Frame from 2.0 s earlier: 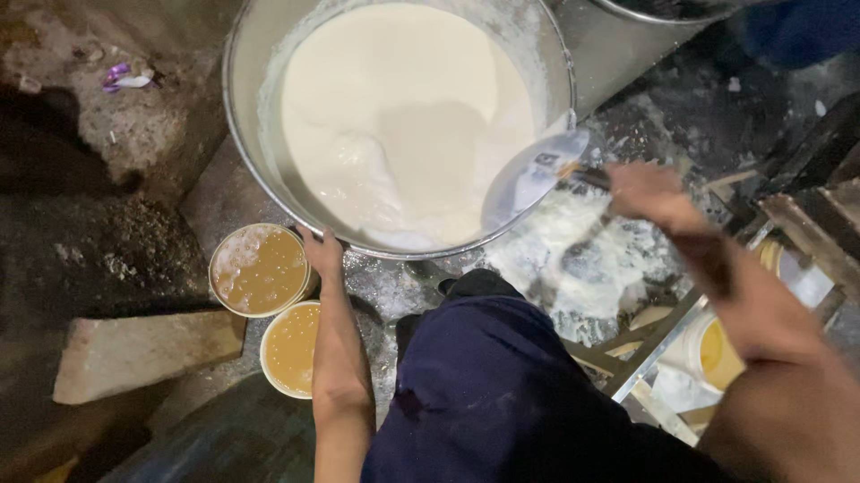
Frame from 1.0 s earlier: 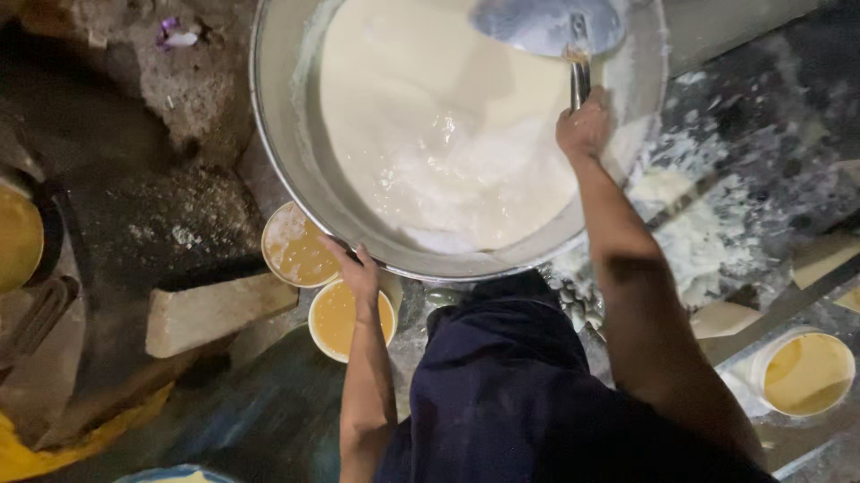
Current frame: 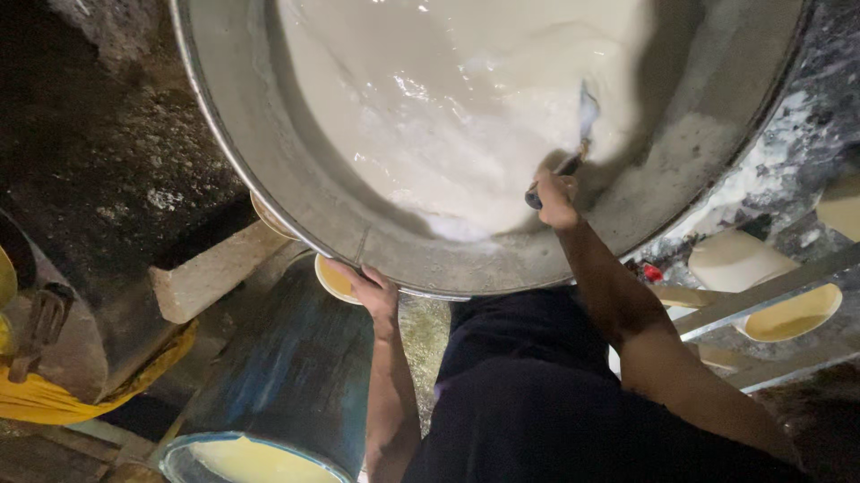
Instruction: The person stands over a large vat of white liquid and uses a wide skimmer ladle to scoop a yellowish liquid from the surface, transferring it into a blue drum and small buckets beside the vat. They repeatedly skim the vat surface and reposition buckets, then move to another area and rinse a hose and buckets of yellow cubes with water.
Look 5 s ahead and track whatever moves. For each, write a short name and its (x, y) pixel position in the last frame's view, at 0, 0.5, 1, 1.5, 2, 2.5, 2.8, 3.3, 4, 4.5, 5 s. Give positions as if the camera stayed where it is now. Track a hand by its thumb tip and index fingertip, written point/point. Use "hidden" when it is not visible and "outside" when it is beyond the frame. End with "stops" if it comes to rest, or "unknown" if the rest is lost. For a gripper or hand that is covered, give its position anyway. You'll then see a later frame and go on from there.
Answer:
wide metal skimmer ladle: (587, 114) (496, 57) (378, 68) (407, 71) (514, 85) (606, 132) (692, 182) (792, 86) (651, 2) (635, 85) (582, 99)
left hand: (367, 265)/(327, 257) (373, 261)/(331, 254) (370, 232)/(326, 225) (374, 171)/(318, 161) (380, 137)/(319, 126) (385, 135)/(327, 122) (384, 143)/(329, 128) (373, 160)/(322, 150) (372, 206)/(323, 196) (377, 227)/(330, 220) (377, 229)/(330, 221)
right hand: (536, 163)/(541, 170) (482, 122)/(502, 115) (412, 98)/(425, 74) (440, 116)/(446, 91) (547, 134)/(560, 105) (679, 175)/(681, 154) (782, 247)/(775, 246) outside (590, 66)/(615, 63) (570, 129)/(573, 137) (537, 145)/(539, 153)

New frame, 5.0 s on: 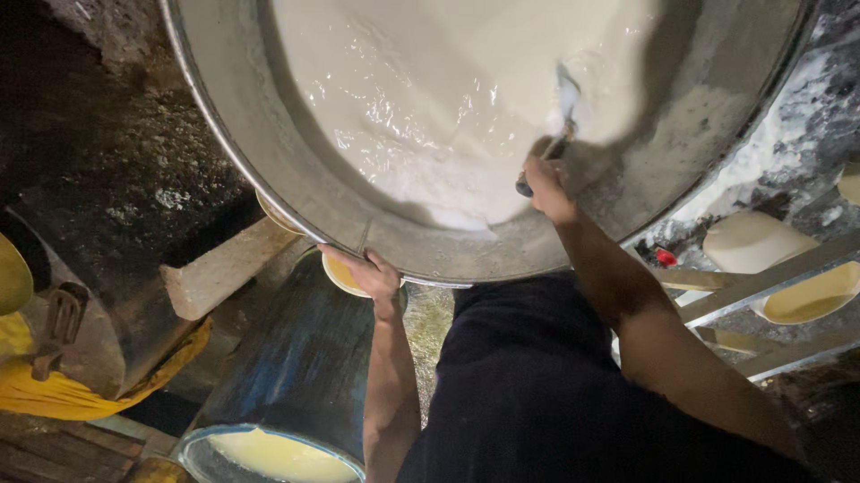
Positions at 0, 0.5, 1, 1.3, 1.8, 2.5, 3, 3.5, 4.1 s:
wide metal skimmer ladle: (567, 99) (448, 27) (366, 77) (381, 100) (448, 127) (609, 138) outside outside outside
left hand: (367, 249)/(318, 246) (367, 237)/(316, 233) (365, 226)/(311, 219) (363, 208)/(303, 202) (358, 171)/(289, 182) (367, 169)/(296, 164) (366, 176)/(291, 177) (340, 177)/(283, 182) (343, 206)/(288, 214)
right hand: (525, 149)/(528, 157) (455, 92)/(484, 69) (397, 101)/(402, 91) (410, 133)/(415, 120) (486, 168)/(492, 142) (701, 189)/(707, 160) outside (685, 75)/(686, 77) outside

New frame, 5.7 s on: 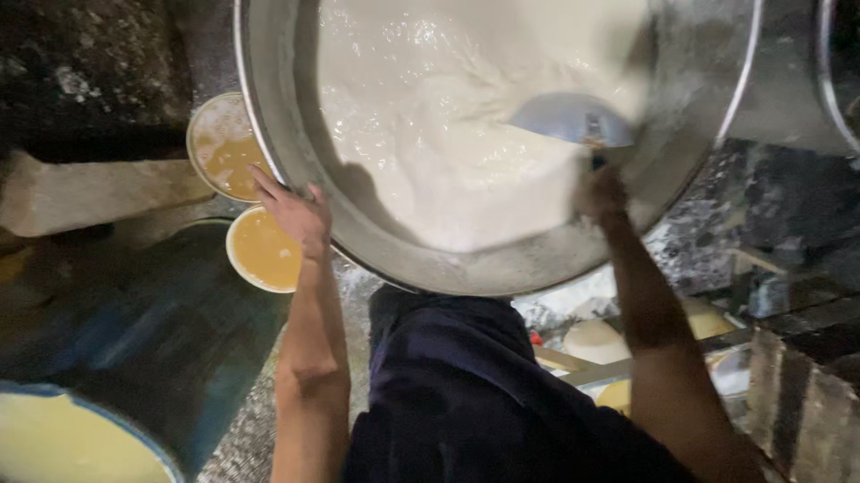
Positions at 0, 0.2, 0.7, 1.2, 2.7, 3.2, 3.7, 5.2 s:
wide metal skimmer ladle: (575, 121) (594, 98) hidden hidden hidden hidden hidden outside
left hand: (312, 184)/(245, 166) (309, 188)/(236, 177) (304, 193)/(236, 180) (303, 207)/(238, 193) (314, 178)/(258, 153) (306, 209)/(256, 191) (302, 201)/(258, 185) (264, 408)/(287, 392)
right hand: (583, 175)/(613, 151) (643, 171)/(667, 152) unknown

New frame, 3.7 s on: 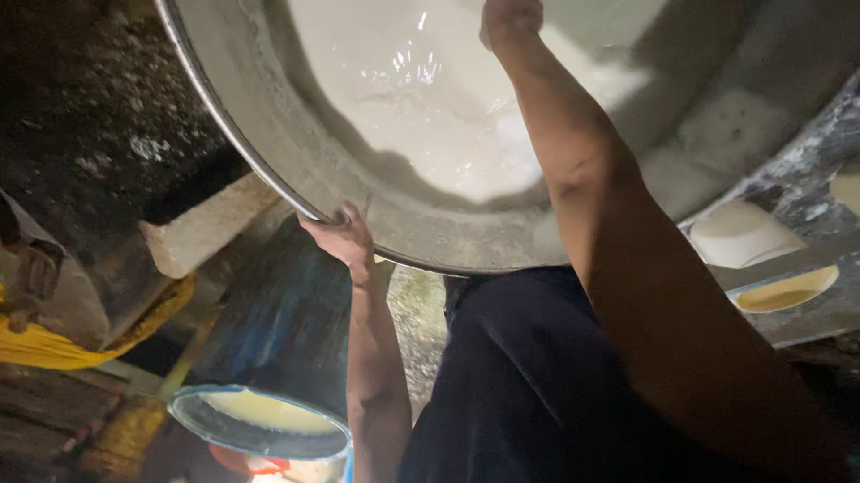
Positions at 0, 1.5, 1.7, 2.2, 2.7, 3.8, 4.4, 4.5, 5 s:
wide metal skimmer ladle: hidden (67, 297) (69, 378) (249, 343) (285, 384) outside outside outside outside
left hand: (344, 202)/(302, 201) (389, 355)/(403, 339) (372, 397)/(374, 385) (359, 410)/(369, 405) (365, 406)/(373, 402) (365, 254)/(350, 252) (359, 195)/(325, 206) (357, 202)/(324, 212) (357, 192)/(317, 207)
right hand: (501, 24)/outside (214, 287)/(205, 282) (190, 349)/(180, 344) (288, 332)/(286, 323) (315, 383)/(312, 375) (505, 62)/(513, 66) (489, 34)/(496, 35) (493, 43)/(499, 44) (601, 44)/(610, 37)

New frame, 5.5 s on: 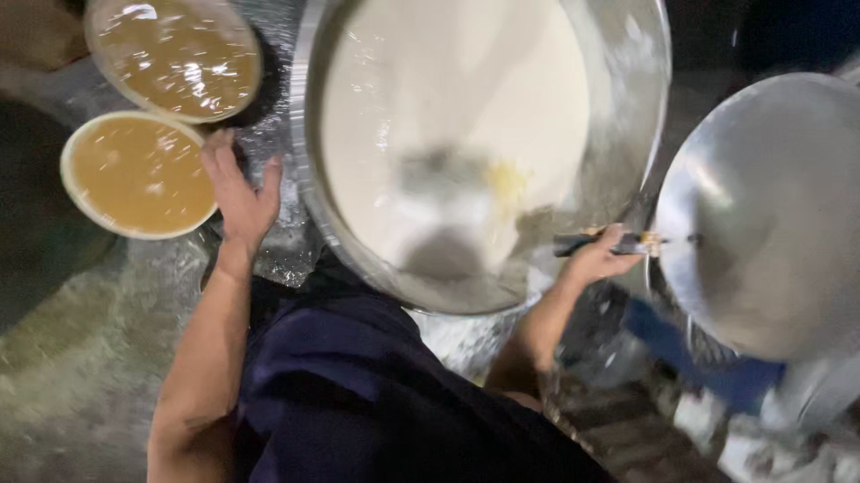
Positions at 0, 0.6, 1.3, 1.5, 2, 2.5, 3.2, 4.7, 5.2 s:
wide metal skimmer ladle: (766, 217) outside outside outside outside (377, 67) (458, 100) outside outside
left hand: (270, 162)/(228, 131) outside outside outside outside outside (277, 140)/(233, 95) outside outside
right hand: (617, 224)/(640, 228) outside outside outside outside (401, 200)/(411, 210) (414, 160)/(417, 163) (328, 102)/(340, 95) outside

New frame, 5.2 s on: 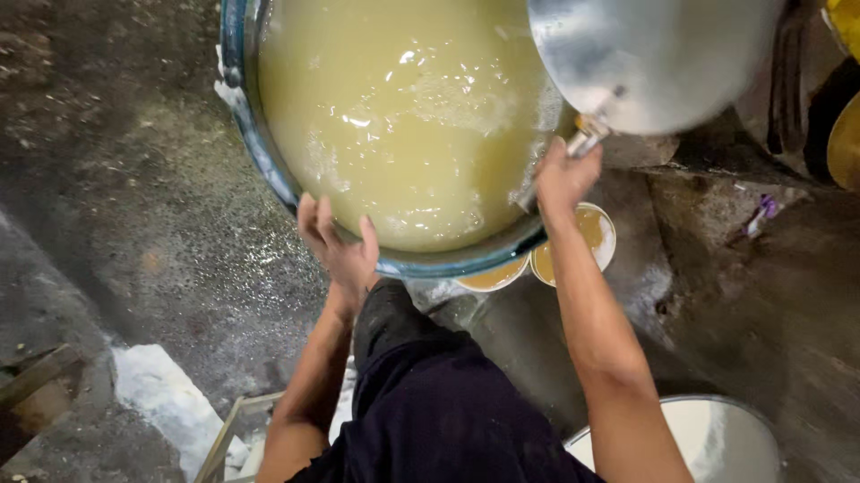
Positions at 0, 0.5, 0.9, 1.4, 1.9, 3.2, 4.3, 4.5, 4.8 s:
wide metal skimmer ladle: (652, 56) (425, 112) (519, 126) (676, 382) (633, 458) outside (680, 456) (650, 454) (611, 459)
left hand: (360, 217)/(320, 197) (358, 232)/(335, 216) (349, 220)/(323, 203) (475, 280)/(462, 261) (581, 381)/(602, 356) (604, 382)/(616, 357) (513, 342)/(500, 345) (532, 342)/(524, 343) (519, 339)/(507, 341)
right hand: (559, 137)/(581, 126) (450, 226)/(453, 226) (501, 279)/(503, 276) (602, 454)/(601, 462) (575, 455)/(573, 457) outside (641, 469)/(648, 472) (615, 473)/(621, 471) (578, 481)/(581, 476)

